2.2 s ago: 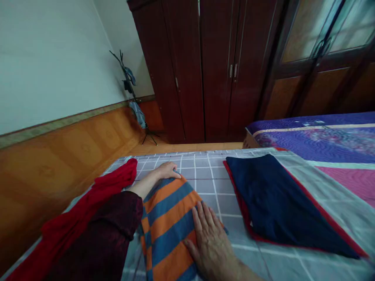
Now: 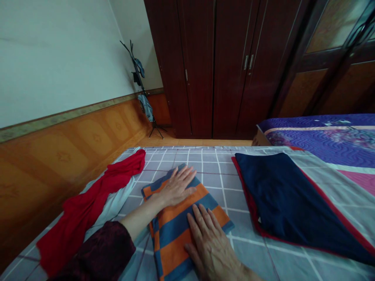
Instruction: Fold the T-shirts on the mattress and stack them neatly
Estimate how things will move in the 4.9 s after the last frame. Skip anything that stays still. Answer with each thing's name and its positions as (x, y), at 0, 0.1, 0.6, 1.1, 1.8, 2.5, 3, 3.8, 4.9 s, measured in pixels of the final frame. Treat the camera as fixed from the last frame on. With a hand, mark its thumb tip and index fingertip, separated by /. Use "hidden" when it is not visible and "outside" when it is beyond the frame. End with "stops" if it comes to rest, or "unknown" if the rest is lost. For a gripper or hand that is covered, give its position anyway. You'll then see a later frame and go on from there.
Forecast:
left hand: (194, 187)/(195, 171) (194, 192)/(195, 175) (162, 179)/(161, 170) (181, 199)/(183, 180) (194, 235)/(194, 201) outside/(223, 230) outside/(219, 230) (191, 232)/(183, 197) (158, 189)/(151, 179)
right hand: (191, 242)/(187, 216) (188, 245)/(190, 212) (187, 244)/(194, 209) (191, 234)/(199, 204) (217, 210)/(208, 194) (216, 194)/(211, 190) (212, 202)/(209, 192) (198, 227)/(196, 202) (198, 227)/(196, 202)

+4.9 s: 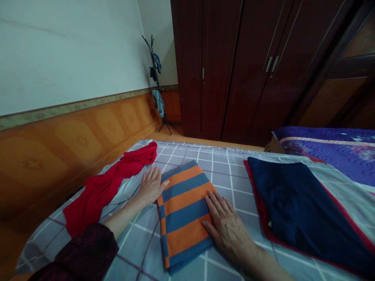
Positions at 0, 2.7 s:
orange and blue striped T-shirt: (187, 209) (264, 210)
right hand: (206, 221)/(205, 198) (337, 247)/(311, 227)

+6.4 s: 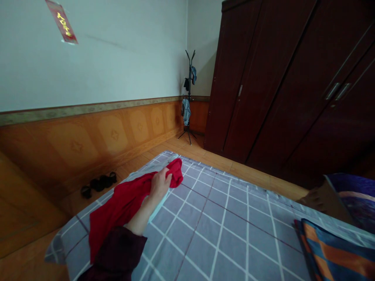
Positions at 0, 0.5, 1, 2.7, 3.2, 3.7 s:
red T-shirt with China print: (129, 199) (178, 228) (179, 223) (207, 262) outside outside
left hand: (172, 176)/(173, 175) (229, 265)/(226, 255) (200, 199)/(202, 195) (163, 247)/(164, 246) (171, 252)/(195, 232) (170, 189)/(170, 185)

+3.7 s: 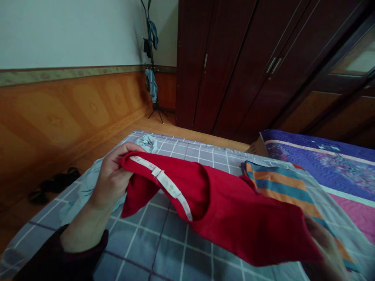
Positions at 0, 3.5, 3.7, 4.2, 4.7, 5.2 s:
red T-shirt with China print: (220, 203) (190, 199) (190, 194) (190, 183) stops
left hand: (143, 159)/(142, 155) (151, 189)/(154, 185) (173, 140)/(175, 138) (166, 142)/(166, 140) (162, 137)/(165, 136) (167, 141)/(170, 140)
right hand: (285, 215)/(278, 209) (236, 225)/(228, 219) (203, 181)/(201, 178) (217, 148)/(217, 147) (225, 147)/(227, 145) (230, 150)/(229, 152)

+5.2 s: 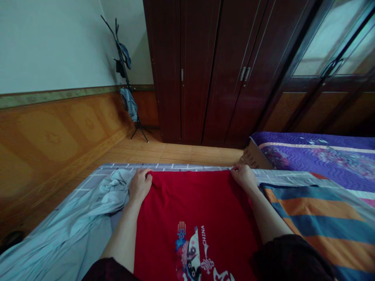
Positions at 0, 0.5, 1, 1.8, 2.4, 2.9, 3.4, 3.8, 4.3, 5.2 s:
right hand: (234, 170)/(232, 172) (239, 170)/(239, 173) (236, 167)/(239, 172) (233, 168)/(236, 175) (236, 170)/(236, 171) (235, 170)/(235, 171) (191, 182)/(189, 172) (216, 172)/(224, 163) (223, 184)/(230, 171) (212, 207)/(216, 190)

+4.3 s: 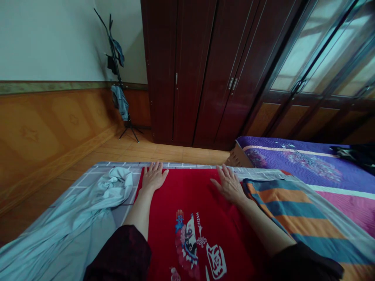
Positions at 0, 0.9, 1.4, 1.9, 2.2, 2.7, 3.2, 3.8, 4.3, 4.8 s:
left hand: (167, 170)/(162, 163) (167, 194)/(162, 179) (135, 197)/(135, 197) (149, 205)/(147, 190) (140, 247)/(138, 219) outside outside outside unknown
right hand: (215, 179)/(221, 168) (205, 199)/(208, 185) (208, 197)/(211, 184) (214, 193)/(220, 183) (210, 196)/(213, 184) stops

